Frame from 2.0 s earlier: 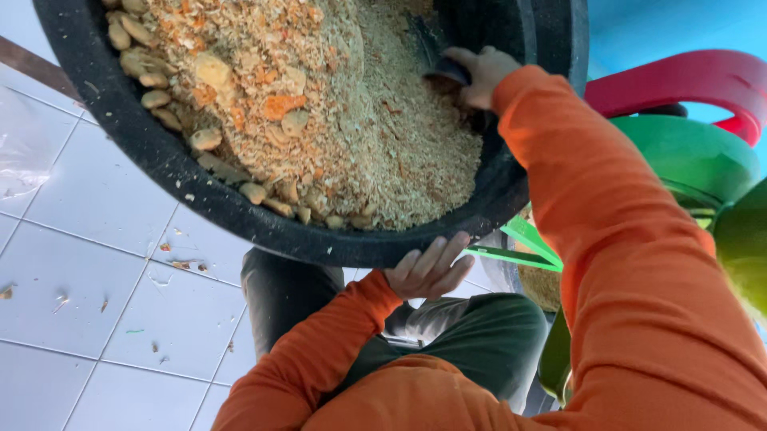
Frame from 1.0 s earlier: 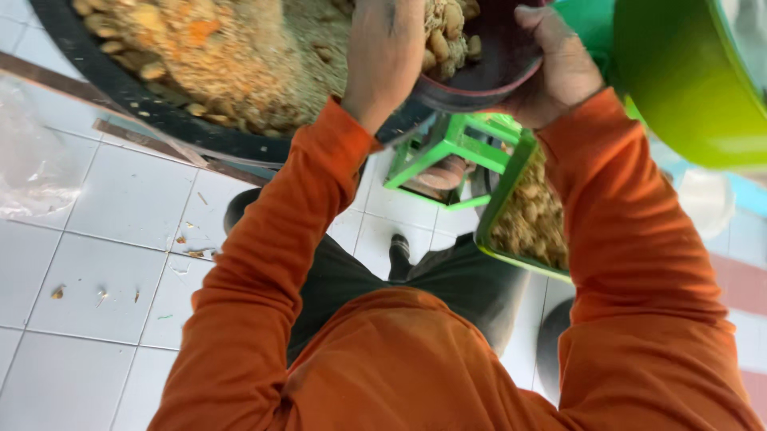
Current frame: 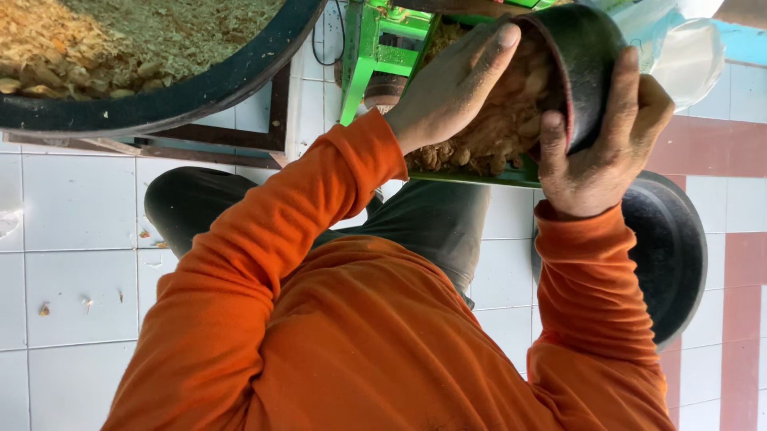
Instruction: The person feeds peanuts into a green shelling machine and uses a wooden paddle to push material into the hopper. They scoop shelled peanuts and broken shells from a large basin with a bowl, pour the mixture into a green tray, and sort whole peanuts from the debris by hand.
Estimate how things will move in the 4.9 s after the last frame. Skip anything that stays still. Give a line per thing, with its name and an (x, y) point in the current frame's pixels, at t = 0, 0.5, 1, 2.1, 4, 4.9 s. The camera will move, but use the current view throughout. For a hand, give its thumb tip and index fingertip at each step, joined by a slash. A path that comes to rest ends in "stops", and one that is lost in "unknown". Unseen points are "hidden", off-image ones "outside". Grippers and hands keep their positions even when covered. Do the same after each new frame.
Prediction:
dark plastic bowl: (566, 78) (563, 88) (542, 94) (471, 120) hidden hidden
left hand: (502, 46)/(514, 27) (487, 66)/(498, 19) (458, 48)/(445, 59) (440, 117)/(402, 47) unknown
right hand: (548, 126)/(628, 70) (527, 155)/(607, 120) (517, 171)/(629, 154) (565, 187)/(566, 175) (446, 92)/(443, 73) (496, 66)/(489, 61)

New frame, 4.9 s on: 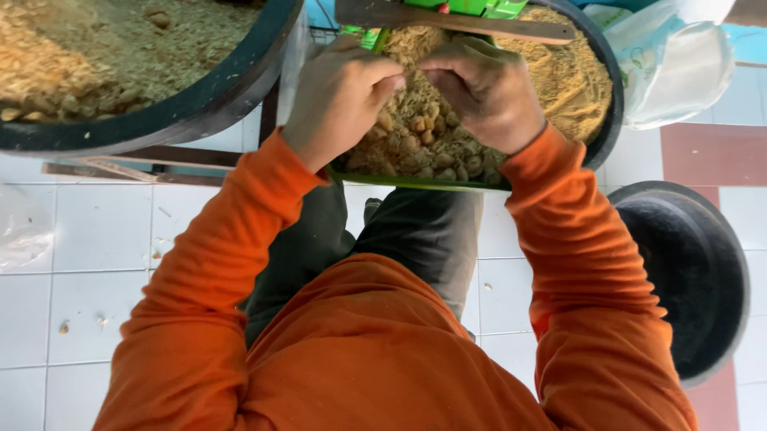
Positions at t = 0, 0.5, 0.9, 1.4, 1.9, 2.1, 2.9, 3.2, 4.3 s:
wooden paddle: (453, 20) (453, 20) (475, 25) (650, 114) (642, 116) (650, 84) (611, 24) (559, 66) (554, 65)
left hand: (400, 75)/(398, 73) (208, 220)/(199, 206) (400, 172)/(411, 159) (474, 164)/(481, 158) (445, 83)/(442, 77) (435, 94)/(432, 97) (401, 81)/(413, 77) (402, 74)/(410, 75) (390, 74)/(389, 79)
right hand: (445, 75)/(436, 69) (558, 74)/(541, 80) (604, 50)/(600, 48) outside outside/(758, 203) (733, 186)/(758, 176) (626, 123)/(695, 131) (573, 150)/(619, 159) (573, 146)/(613, 157)

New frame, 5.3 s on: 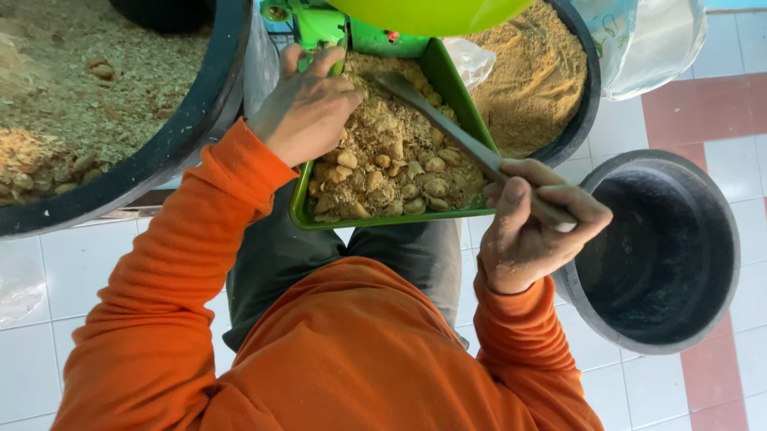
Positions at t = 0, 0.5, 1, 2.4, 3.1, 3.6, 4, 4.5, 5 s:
wooden paddle: (467, 145) (489, 140) (486, 150) (480, 129) (460, 93) (507, 147) (474, 129) (470, 126) (515, 171)
left hand: (332, 111)/(353, 97) (335, 114)/(357, 106) (375, 134)/(379, 120) (351, 80)/(351, 80) (348, 77)/(349, 72) (361, 75)/(358, 80) (355, 81)/(356, 78) (354, 72)/(351, 74) (387, 76)/(387, 76)
right hand: (502, 169)/(539, 174) (550, 160)/(581, 171) (522, 174)/(559, 187) (531, 141)/(561, 155) (501, 90)/(538, 93) (551, 165)/(582, 174) (522, 157)/(554, 163) (514, 149)/(542, 154) (580, 190)/(605, 196)

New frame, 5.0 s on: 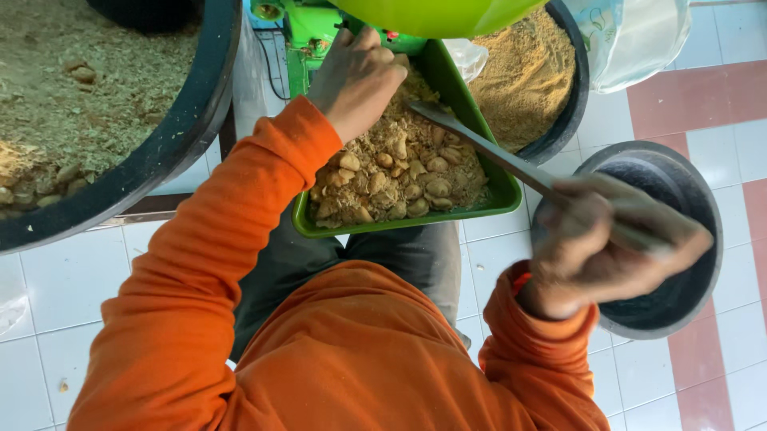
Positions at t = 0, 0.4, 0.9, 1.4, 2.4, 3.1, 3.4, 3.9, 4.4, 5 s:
wooden paddle: (525, 171) (467, 126) (479, 137) (491, 145) (459, 130) (480, 139) (465, 129) (463, 134) (497, 170) (465, 129)
left hand: (384, 75)/(383, 74) (335, 131)/(333, 132) (320, 148)/(327, 149) (365, 96)/(358, 91) (344, 161)/(336, 161) (384, 161)/(386, 156) (383, 164)/(390, 153) (383, 157)/(384, 148) (364, 91)/(365, 87) (366, 172)/(366, 153)
right hand: (593, 189)/(618, 195) (514, 167)/(543, 172) (532, 167)/(561, 175) (546, 177)/(574, 181) (502, 162)/(525, 167) (540, 181)/(572, 191) (524, 173)/(562, 180) (491, 170)/(527, 170) (572, 203)/(600, 214) (508, 171)/(541, 179)

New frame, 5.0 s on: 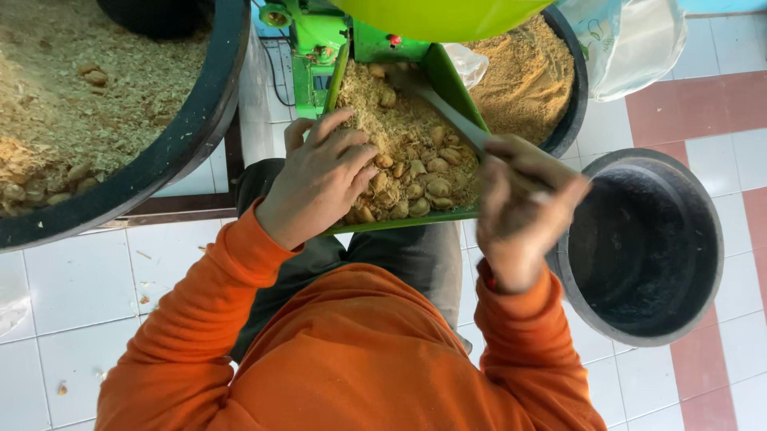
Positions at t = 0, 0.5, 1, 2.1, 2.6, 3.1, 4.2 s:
wooden paddle: (467, 129) (489, 146) (447, 120) (476, 150) (462, 133) (550, 163) (560, 203)
left hand: (371, 173)/(371, 154) (379, 180)/(378, 171) (385, 166)/(381, 166) (351, 203)/(352, 183) (344, 186)/(342, 183) (369, 150)/(370, 145) (390, 96)/(397, 93)
right hand: (510, 169)/(543, 177) (527, 168)/(557, 175) (473, 163)/(500, 160) (511, 192)/(542, 199) (497, 175)/(525, 179) (633, 216)/(654, 220) (683, 280)/(708, 285)

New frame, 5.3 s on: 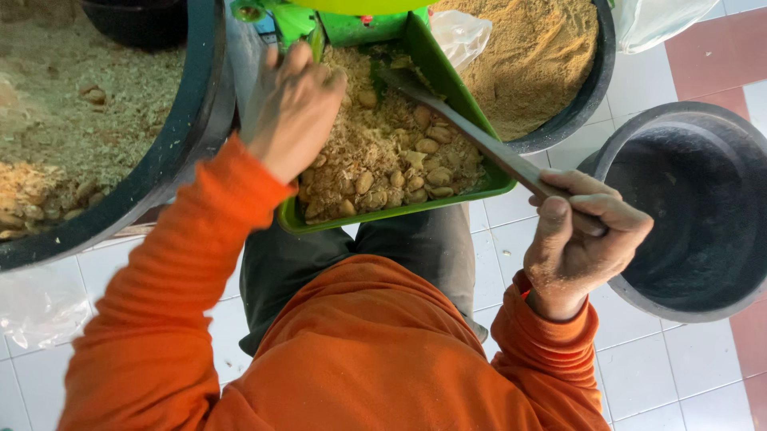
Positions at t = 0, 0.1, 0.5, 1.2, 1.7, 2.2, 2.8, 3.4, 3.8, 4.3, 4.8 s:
wooden paddle: (489, 145) (487, 143) (455, 139) (395, 144) (388, 125) (413, 139) (442, 133) (483, 140) (433, 139) (408, 135) (443, 140)
left hand: (327, 97)/(331, 84) (323, 91)/(311, 92) (318, 110)/(331, 110) (310, 125)/(322, 134) (318, 126)/(321, 129) (311, 113)/(303, 125) (341, 78)/(341, 86) (338, 48)/(341, 32) (355, 51)/(359, 35) (300, 35)/(302, 24) (338, 74)/(347, 65)
right hand: (551, 202)/(586, 204) (556, 200)/(588, 203) (527, 181)/(558, 184) (426, 202)/(456, 204) (404, 194)/(428, 191) (433, 189)/(468, 188) (478, 178)/(510, 183) (536, 183)/(563, 193) (448, 188)/(462, 180) (441, 184)/(456, 174) (489, 187)/(509, 194)

